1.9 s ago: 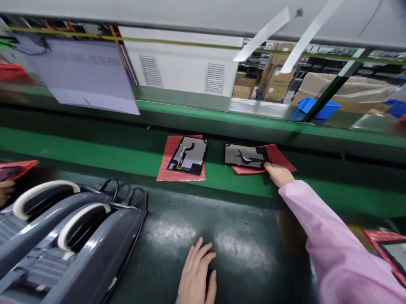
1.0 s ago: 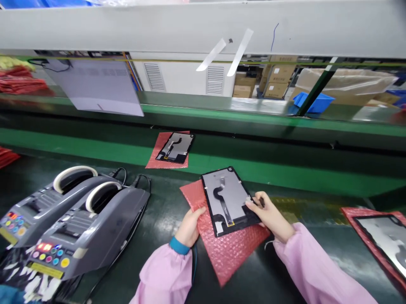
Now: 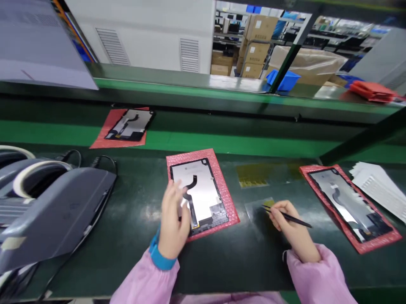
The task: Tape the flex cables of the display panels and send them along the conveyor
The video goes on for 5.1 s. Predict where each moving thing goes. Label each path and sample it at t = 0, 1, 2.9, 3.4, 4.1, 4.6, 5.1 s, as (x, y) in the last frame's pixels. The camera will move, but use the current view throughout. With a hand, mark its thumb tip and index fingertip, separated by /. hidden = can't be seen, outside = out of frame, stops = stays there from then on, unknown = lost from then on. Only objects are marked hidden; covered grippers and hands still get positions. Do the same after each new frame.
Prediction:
black tweezers: (289, 217) (305, 222) (227, 241) (237, 240) (249, 238) (224, 234) (224, 236)
small yellow tape piece: hidden (276, 214) (201, 235) (208, 232) (216, 228) (196, 226) (196, 224)
left hand: (185, 204)/(187, 188) (265, 270)/(269, 246) (192, 248)/(197, 227) (186, 248)/(191, 223) (187, 244)/(194, 221) (195, 241)/(197, 223) (195, 239)/(198, 224)
right hand: (272, 206)/(275, 210) (283, 209)/(289, 218) (213, 234)/(220, 249) unknown

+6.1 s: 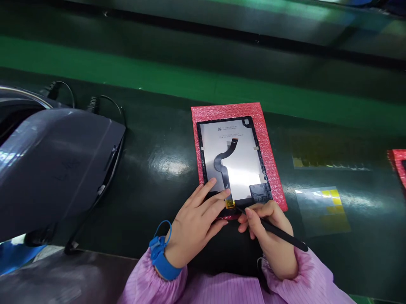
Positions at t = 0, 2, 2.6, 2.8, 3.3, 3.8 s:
black tweezers: (274, 230) (349, 250) (319, 163) (269, 160) (236, 160) (234, 158)
white tape strip: hidden hidden (242, 159) (224, 172) (215, 170) (215, 168)
right hand: (245, 212)/(255, 224) (349, 230)/(304, 221) (261, 160)/(290, 155) (231, 170)/(257, 158) (210, 169)/(231, 159) (207, 167)/(228, 155)

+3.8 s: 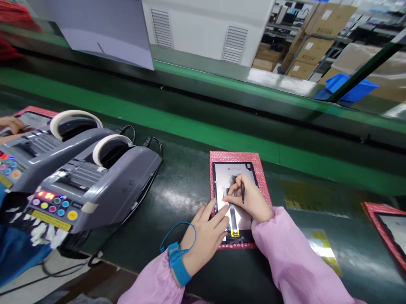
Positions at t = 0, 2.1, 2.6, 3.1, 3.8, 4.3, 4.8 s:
display panel on red bubble wrap: (391, 233) outside outside (281, 226) (241, 207) stops
black tweezers: (242, 191) outside outside (360, 203) (368, 258) (362, 255) (352, 282)
small yellow tape piece: hidden hidden hidden hidden (326, 236) (322, 230) (287, 239)
left hand: (225, 231)/(228, 221) outside outside/(393, 268) (275, 235)/(263, 190) (274, 255)/(291, 237) (304, 300)/(316, 275) outside/(322, 283)
right hand: (222, 196)/(238, 188) outside outside (325, 203)/(340, 195) (342, 237)/(339, 242) (335, 234)/(338, 244) (323, 262)/(332, 273)

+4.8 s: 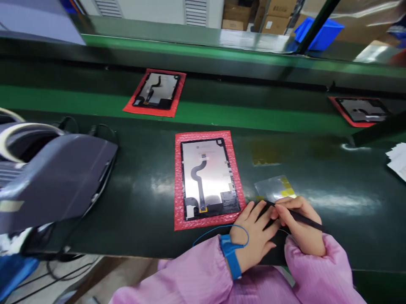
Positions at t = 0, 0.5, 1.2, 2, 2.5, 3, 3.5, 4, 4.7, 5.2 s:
black tweezers: (297, 216) (246, 230) (231, 229) (251, 221) outside hidden (216, 184) (212, 181) (203, 161) (201, 163)
white tape strip: hidden hidden hidden hidden hidden hidden (196, 189) (192, 192) (191, 176) (191, 173)
small yellow tape piece: (249, 196) (209, 215) (203, 211) stops
left hand: (277, 246)/(281, 223) (192, 230)/(202, 220) (194, 224)/(202, 214) (198, 224)/(208, 213) unknown
right hand: (276, 207)/(283, 213) (227, 217)/(234, 229) (213, 217)/(218, 226) (237, 211)/(239, 214) outside unknown

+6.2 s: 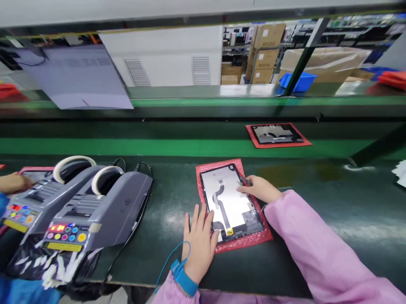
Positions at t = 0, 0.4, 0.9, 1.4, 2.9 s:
display panel on red bubble wrap: (231, 203) (202, 138) (182, 135) stops
display panel on red bubble wrap: (277, 134) (277, 134) (259, 132) (236, 129) (243, 192)
black tweezers: (247, 182) (219, 128) (243, 123) (301, 109) (344, 210)
left hand: (212, 229)/(213, 212) (207, 225)/(207, 208) (203, 222)/(206, 208) (241, 171)/(254, 152) (272, 238)/(292, 222)
right hand: (237, 190)/(243, 190) (214, 131)/(216, 131) unknown

